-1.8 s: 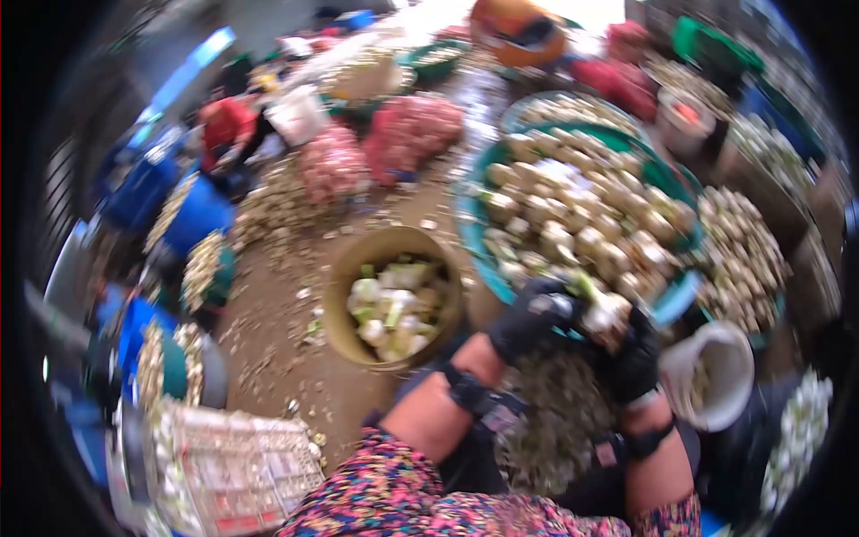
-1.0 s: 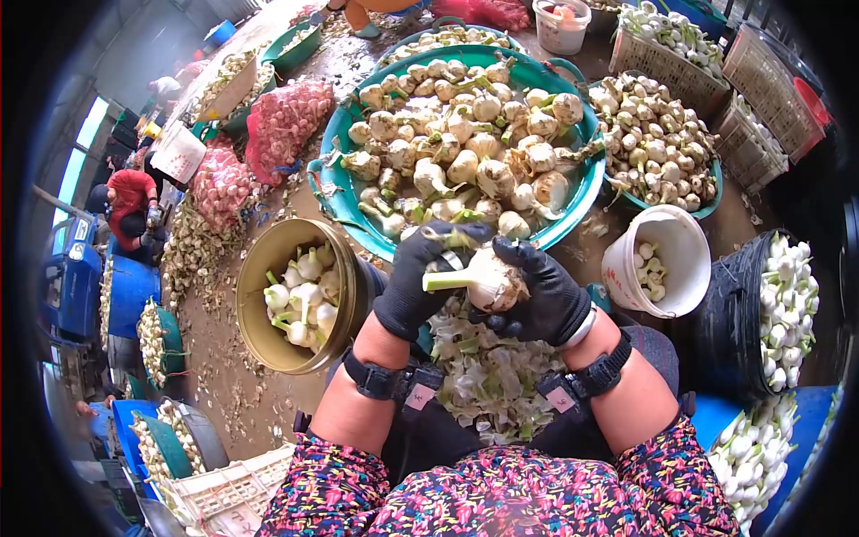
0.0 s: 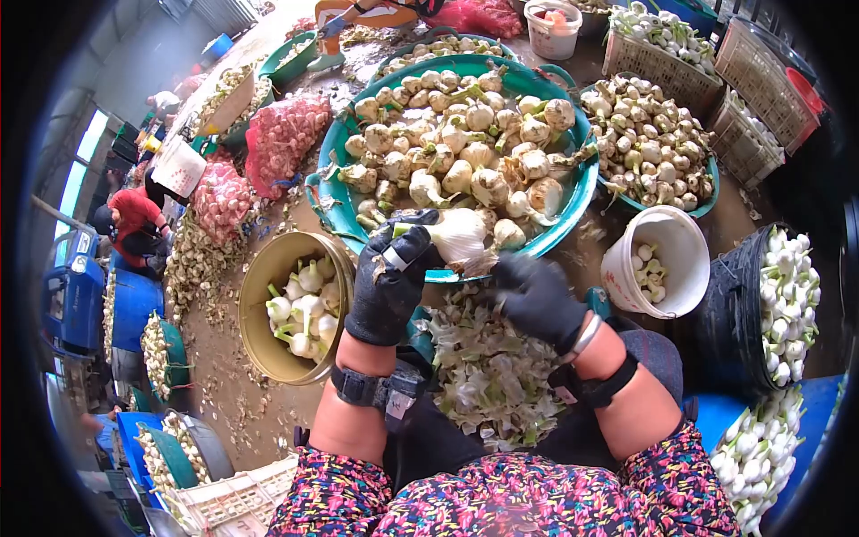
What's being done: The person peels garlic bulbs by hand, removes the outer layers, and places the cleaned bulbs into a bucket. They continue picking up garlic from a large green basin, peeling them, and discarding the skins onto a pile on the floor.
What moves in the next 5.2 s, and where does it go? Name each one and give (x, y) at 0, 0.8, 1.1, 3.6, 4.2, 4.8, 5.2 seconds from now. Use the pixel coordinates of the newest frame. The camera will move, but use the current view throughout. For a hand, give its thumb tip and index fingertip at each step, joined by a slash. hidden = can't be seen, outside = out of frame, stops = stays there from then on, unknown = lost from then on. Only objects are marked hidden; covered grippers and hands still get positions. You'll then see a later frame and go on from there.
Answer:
large garlic bulb with green stem: (460, 236) (496, 249) (498, 261) (471, 239) hidden hidden hidden
garlic bulb with thick green stem: hidden hidden hidden hidden (448, 250) (475, 251) (489, 254)
left hand: (432, 246)/(436, 228) (467, 257)/(469, 229) (456, 263)/(468, 249) (447, 245)/(455, 217) (439, 246)/(431, 233) (449, 259)/(456, 237) (462, 264)/(466, 237)
right hand: (488, 293)/(482, 272) (484, 281)/(497, 212) (501, 255)/(483, 234) (528, 280)/(515, 277) (491, 362)/(478, 350) (470, 291)/(486, 224) (491, 277)/(497, 219)

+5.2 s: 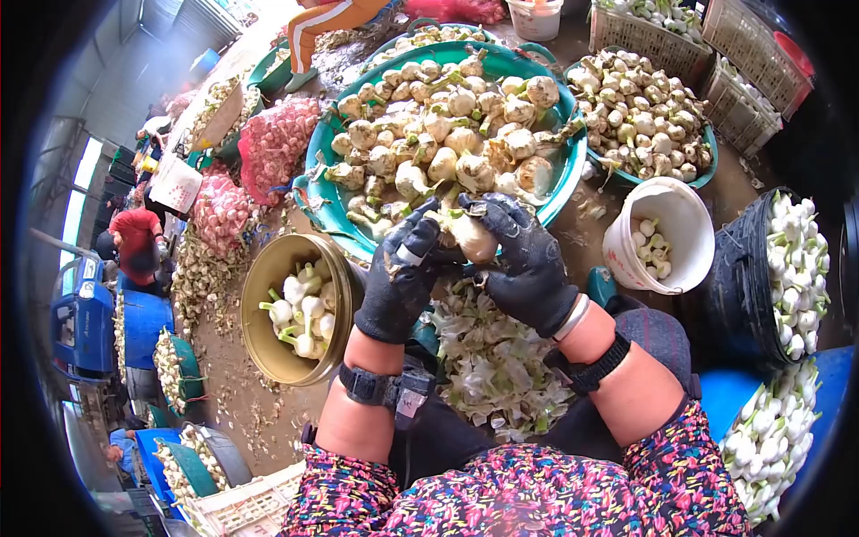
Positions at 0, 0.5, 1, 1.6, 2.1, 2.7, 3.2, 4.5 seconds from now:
garlic bulb with thick green stem: (471, 238) (519, 212) (497, 240) (491, 274) (484, 266) (430, 237) (306, 263) hidden
left hand: (446, 250)/(449, 223) (463, 265)/(465, 258) (454, 260)/(462, 248) (460, 271)/(463, 254) (445, 259)/(452, 230) (401, 241)/(407, 218) (290, 251)/(294, 249) (457, 253)/(463, 236)
right hand: (475, 261)/(473, 201) (507, 241)/(522, 186) (496, 267)/(493, 213) (509, 236)/(473, 256) (496, 261)/(470, 237) (488, 351)/(486, 335) (520, 238)/(519, 238) (502, 249)/(498, 197)

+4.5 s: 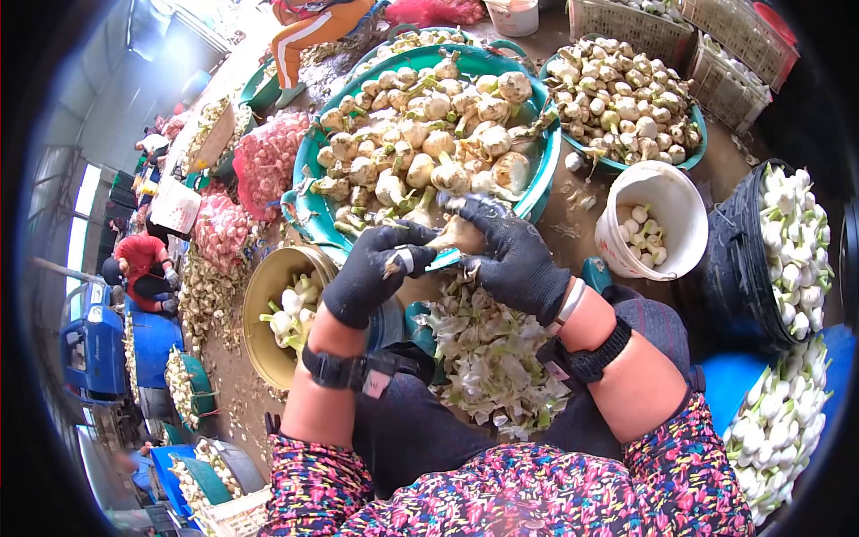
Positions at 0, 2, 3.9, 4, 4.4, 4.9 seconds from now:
small garlic bulb with thin stem: (464, 234) (458, 262) (450, 312) (443, 334) (456, 262) (451, 270)
left hand: (425, 254)/(433, 238) (418, 279)/(426, 253) (432, 281)/(438, 264) (437, 271)/(445, 263) (408, 279)/(417, 244) (437, 282)/(429, 267)
right hand: (469, 246)/(461, 197) (469, 243)/(447, 257) (444, 276)/(426, 298) (436, 314)/(431, 321) (460, 284)/(452, 229) (465, 287)/(438, 245)

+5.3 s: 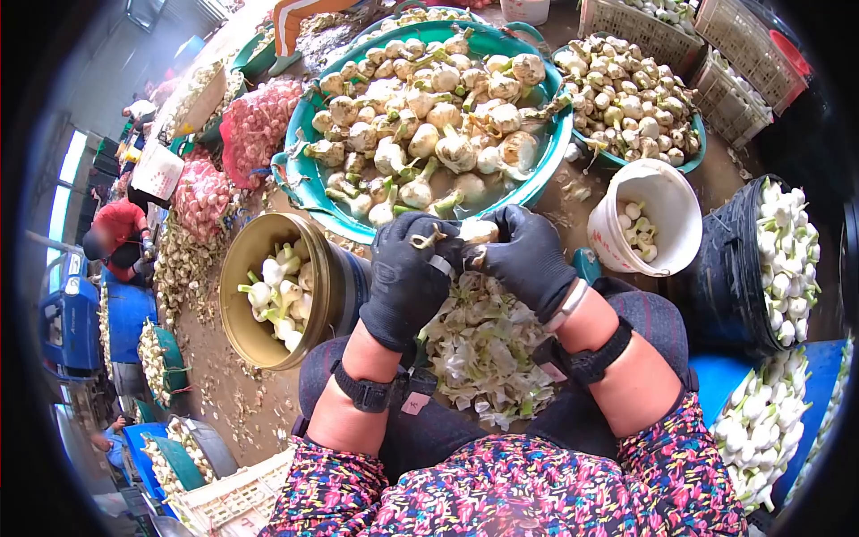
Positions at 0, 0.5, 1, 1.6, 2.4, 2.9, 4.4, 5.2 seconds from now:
small garlic bulb with thin stem: (476, 234) (455, 255) (432, 226) hidden hidden hidden hidden hidden
round tan garlic bulb: (468, 187) (468, 187) (468, 187) (472, 188) (463, 226) (467, 229) (467, 244) (443, 250)
left hand: (446, 246)/(449, 234) (434, 250)/(441, 238) (408, 218)/(426, 214) (453, 208)/(446, 193) (434, 227)/(441, 219) (437, 236)/(447, 227) (451, 243)/(458, 223) (419, 225)/(420, 225)
right hand: (467, 255)/(482, 222) (463, 228)/(459, 224) (463, 286)/(469, 226) (536, 201)/(547, 178) (463, 237)/(458, 194) (469, 221)/(463, 192) (484, 261)/(480, 235) (462, 253)/(465, 232)

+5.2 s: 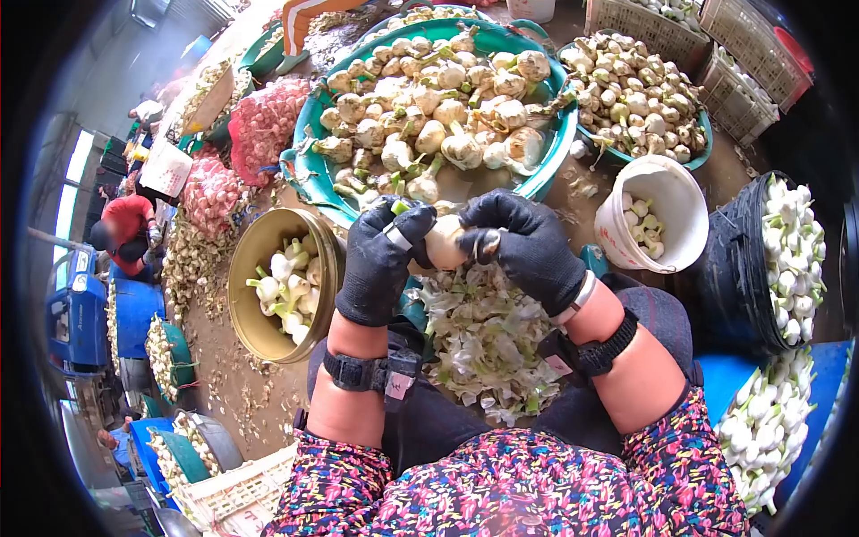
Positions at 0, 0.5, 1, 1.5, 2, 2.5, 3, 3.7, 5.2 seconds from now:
round tan garlic bulb: (447, 242) (373, 209) hidden hidden hidden hidden hidden hidden hidden
small garlic bulb with long green stem: hidden hidden hidden hidden (448, 212) (468, 208) (469, 221) (473, 253) (575, 135)
left hand: (424, 218)/(425, 217) (351, 207)/(346, 186) (402, 216)/(404, 209) (420, 214)/(428, 209) (432, 229)/(427, 228) (439, 222)/(453, 195) (445, 221)/(453, 212) (442, 241)/(455, 230) (484, 137)/(492, 108)
right hand: (466, 245)/(469, 225) (504, 321)/(493, 317) (491, 297)/(477, 271) (483, 283)/(481, 268) (487, 280)/(478, 256) (472, 243)/(458, 183) (463, 243)/(466, 200) (477, 233)/(458, 232) (487, 299)/(490, 296)

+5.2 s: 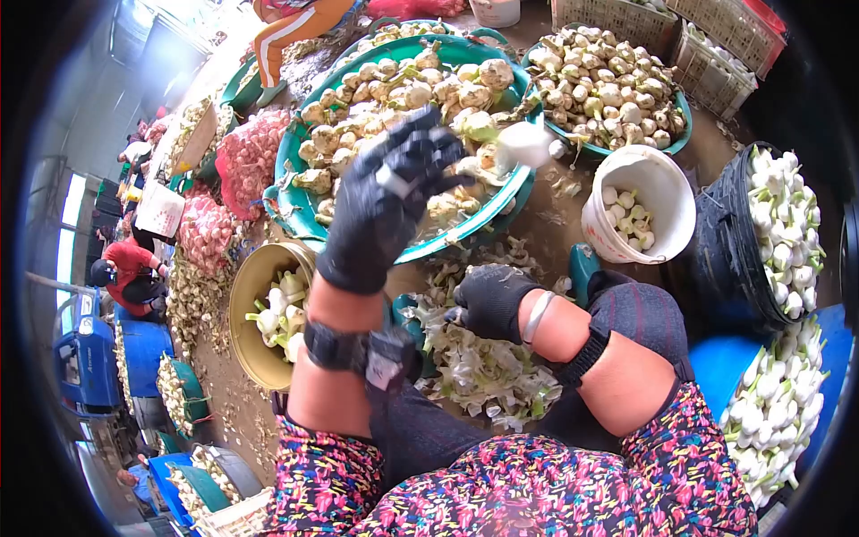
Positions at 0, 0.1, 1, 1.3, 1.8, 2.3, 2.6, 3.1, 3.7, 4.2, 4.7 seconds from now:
small garlic bulb with long green stem: (525, 145) (606, 130) hidden hidden hidden hidden hidden hidden hidden hidden hidden
large garlic bulb with pale stem: hidden hidden (466, 231) (454, 229) (459, 232) (458, 233) (461, 248) (453, 268) (409, 241) (405, 224) (411, 253)
left hand: (432, 163)/(440, 131) (441, 147)/(451, 127) (383, 241)/(395, 238) (422, 249)/(427, 233) (420, 244)/(427, 237) (423, 257)/(430, 244) (423, 260)/(431, 250) (422, 271)/(433, 238) (383, 256)/(395, 239) (378, 239)/(383, 217) (358, 263)/(368, 246)
right hand: (467, 314)/(472, 310) (459, 308)/(465, 304) (458, 253)/(463, 191) (443, 260)/(457, 191) (438, 267)/(464, 200) (439, 268)/(456, 204) (453, 244)/(444, 228) (451, 236)/(425, 247) (478, 340)/(478, 328) (486, 226)/(484, 217) (465, 242)/(455, 234)

